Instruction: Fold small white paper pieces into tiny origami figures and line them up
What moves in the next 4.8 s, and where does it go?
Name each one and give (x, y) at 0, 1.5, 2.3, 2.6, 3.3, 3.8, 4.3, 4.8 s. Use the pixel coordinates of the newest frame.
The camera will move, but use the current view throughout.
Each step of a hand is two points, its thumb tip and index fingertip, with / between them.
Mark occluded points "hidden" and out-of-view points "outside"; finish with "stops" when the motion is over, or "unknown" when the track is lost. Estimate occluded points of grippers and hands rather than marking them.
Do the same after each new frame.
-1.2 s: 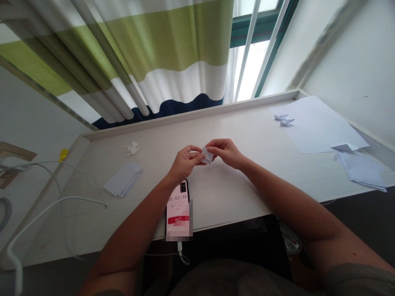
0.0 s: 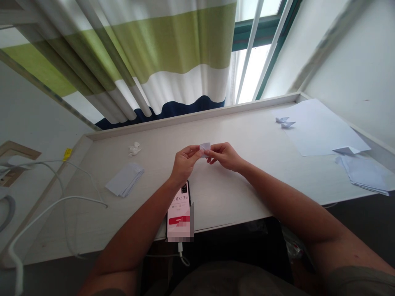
left hand: (206, 150)/(203, 148) (207, 151)/(203, 149) (210, 152)/(205, 152) (211, 153)/(204, 153) (206, 149)/(205, 154) (208, 150)/(206, 154) (208, 151)/(206, 157) (203, 149)/(202, 149)
right hand: (203, 152)/(206, 159) (205, 150)/(205, 149) (205, 147)/(209, 149) (204, 147)/(209, 149) (213, 138)/(208, 144) (204, 150)/(209, 155) (207, 146)/(209, 155) (206, 148)/(203, 151)

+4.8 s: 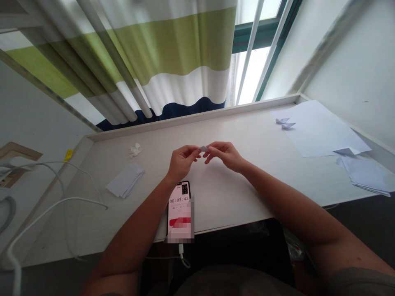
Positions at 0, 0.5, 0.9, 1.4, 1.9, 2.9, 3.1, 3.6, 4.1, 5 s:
small folded white paper piece: (203, 149) (203, 151) (203, 152) (202, 153) (204, 155) (201, 158) (200, 158) (204, 155) stops
right hand: (207, 149)/(203, 152) (203, 155)/(205, 152) (202, 155)/(200, 152) (201, 156)/(208, 155) (201, 158)/(208, 155) (202, 163)/(202, 163) (203, 162)/(203, 163) (208, 152)/(206, 155) (205, 155)/(202, 156) (206, 155)/(206, 156)

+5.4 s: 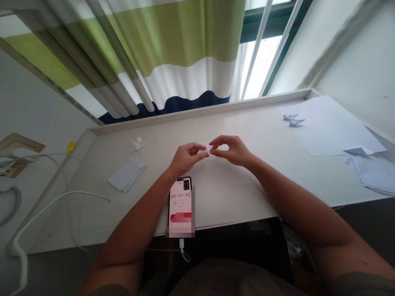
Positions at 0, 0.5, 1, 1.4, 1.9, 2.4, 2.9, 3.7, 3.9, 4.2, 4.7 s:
left hand: (209, 155)/(207, 150) (210, 154)/(207, 149) (207, 149)/(205, 149) (208, 146)/(203, 142) (209, 149)/(205, 147) (210, 154)/(205, 151) (209, 152)/(207, 152) (211, 153)/(212, 149) (211, 149)/(206, 149) (211, 148)/(204, 152) (204, 141)/(201, 147)
right hand: (209, 151)/(209, 147) (209, 150)/(206, 146) (208, 151)/(205, 146) (207, 149)/(207, 150) (206, 150)/(211, 145) (205, 155)/(207, 150) (207, 153)/(211, 155) (209, 145)/(209, 146) (205, 152)/(206, 148) (205, 154)/(207, 152) (210, 144)/(210, 140)

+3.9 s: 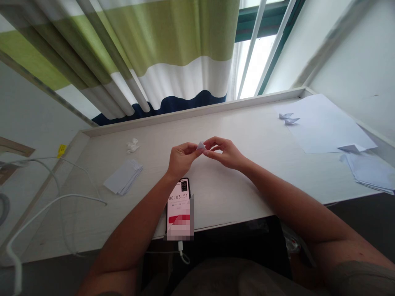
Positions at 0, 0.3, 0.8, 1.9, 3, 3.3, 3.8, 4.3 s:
left hand: (208, 149)/(203, 149) (208, 148)/(201, 152) (201, 142)/(198, 147) (209, 151)/(206, 152) (207, 147)/(204, 150) stops
right hand: (202, 153)/(203, 149) (202, 154)/(204, 153) (207, 145)/(206, 140) (204, 151)/(205, 146) (206, 146)/(209, 145) (206, 147)/(206, 144) (208, 142)/(209, 146) (206, 146)/(207, 147)

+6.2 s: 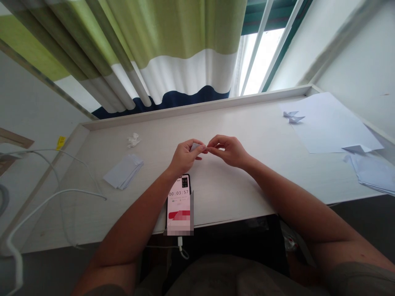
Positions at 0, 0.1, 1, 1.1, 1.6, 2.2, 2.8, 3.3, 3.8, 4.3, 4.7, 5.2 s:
small folded white paper piece: (198, 147) (200, 147) (199, 146) (200, 146) (200, 142) (205, 139) stops
left hand: (208, 146)/(205, 148) (209, 145)/(207, 147) (210, 145)/(207, 145) (210, 146)/(208, 145) (209, 143)/(207, 145) (207, 144)/(198, 141) (204, 141)/(197, 137) (203, 140)/(200, 140) (201, 140)/(197, 141) (202, 142)/(199, 142) (202, 141)/(198, 143) (200, 139)/(194, 140)
right hand: (204, 150)/(208, 150) (206, 147)/(210, 148) (207, 147)/(206, 150) (208, 147)/(207, 150) (209, 145)/(212, 148) (208, 143)/(214, 148) (209, 141)/(215, 145) (210, 139)/(215, 144) (210, 141)/(214, 146) stops

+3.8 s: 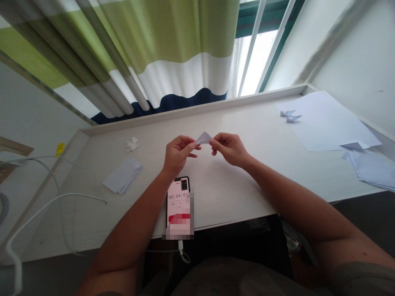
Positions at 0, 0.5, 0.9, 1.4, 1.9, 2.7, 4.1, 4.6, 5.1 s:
small folded white paper piece: (205, 138) (205, 137) (204, 139) (203, 139) (203, 140) (204, 141) (205, 146) stops
left hand: (198, 142)/(194, 143) (199, 145)/(196, 144) (200, 143)/(196, 145) (198, 141)/(192, 142) (201, 144)/(195, 142) (202, 145)/(198, 146) (204, 148)/(203, 146) (207, 151)/(207, 151) (207, 151)/(202, 146)
right hand: (207, 143)/(211, 147) (207, 142)/(212, 147) (205, 143)/(211, 149) (206, 143)/(210, 148) (206, 144)/(210, 148) (205, 143)/(209, 147) (212, 146)/(207, 148) (208, 149)/(203, 151) (212, 145)/(207, 149)

